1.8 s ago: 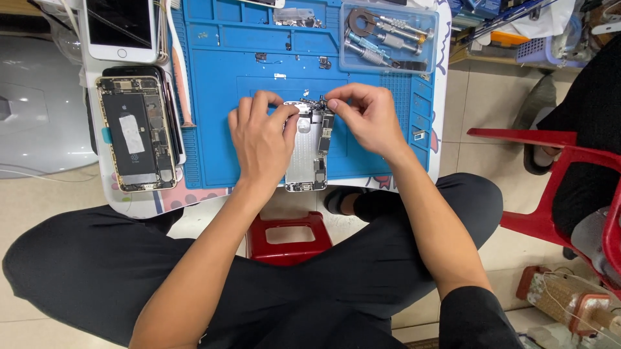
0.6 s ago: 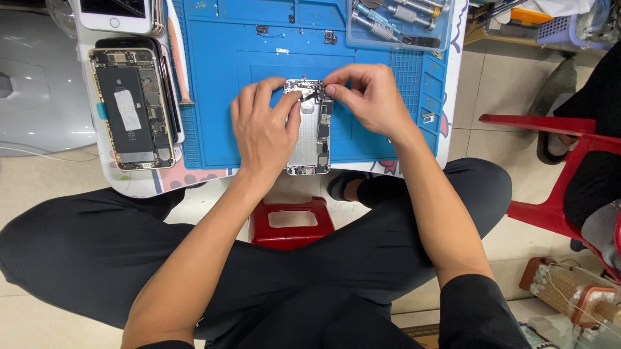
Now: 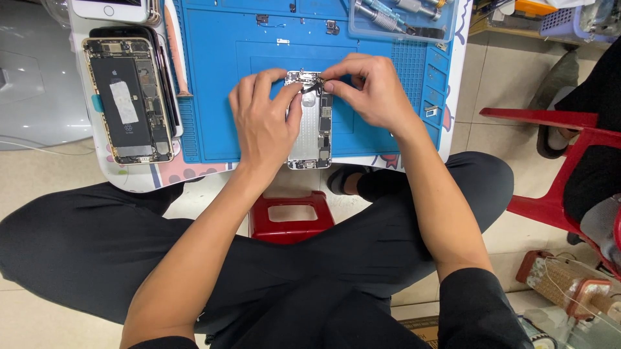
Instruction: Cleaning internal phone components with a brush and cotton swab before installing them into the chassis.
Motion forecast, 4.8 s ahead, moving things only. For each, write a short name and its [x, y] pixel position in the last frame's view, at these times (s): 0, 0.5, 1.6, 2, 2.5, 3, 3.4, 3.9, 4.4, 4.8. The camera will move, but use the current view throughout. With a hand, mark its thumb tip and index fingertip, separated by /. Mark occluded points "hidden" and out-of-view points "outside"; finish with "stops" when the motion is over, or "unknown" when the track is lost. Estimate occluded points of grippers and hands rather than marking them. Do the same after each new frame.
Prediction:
left hand: [295, 92]/[301, 84] [295, 91]/[300, 85] [294, 94]/[302, 70] [297, 94]/[299, 73] [297, 96]/[296, 80] [296, 97]/[295, 80] [297, 98]/[295, 80] [297, 99]/[294, 80] [296, 112]/[296, 88] [298, 113]/[299, 84]

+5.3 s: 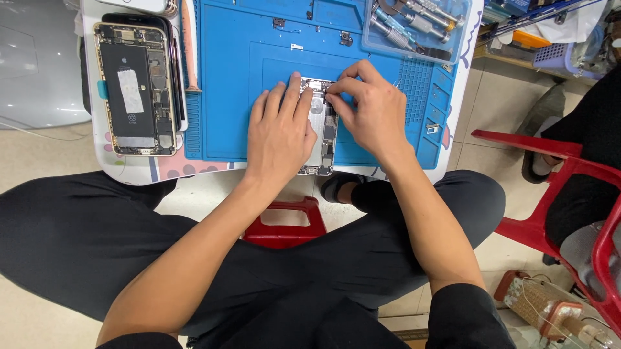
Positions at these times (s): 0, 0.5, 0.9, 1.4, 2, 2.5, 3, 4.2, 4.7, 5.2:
left hand: [305, 119]/[310, 89] [309, 121]/[312, 90] [310, 123]/[312, 93] [313, 129]/[310, 96] stops
right hand: [330, 91]/[329, 92] [331, 94]/[331, 95] [332, 94]/[331, 95] [331, 94]/[330, 94] [334, 91]/[314, 92] [332, 92]/[312, 93] [326, 95]/[312, 96] [331, 95]/[313, 92] stops

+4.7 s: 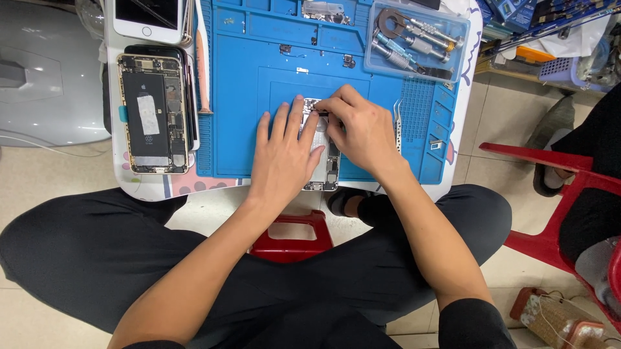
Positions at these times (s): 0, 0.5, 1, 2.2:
right hand: [335, 116]/[319, 111] [336, 115]/[320, 111] [336, 114]/[331, 108] [321, 109]/[319, 113]

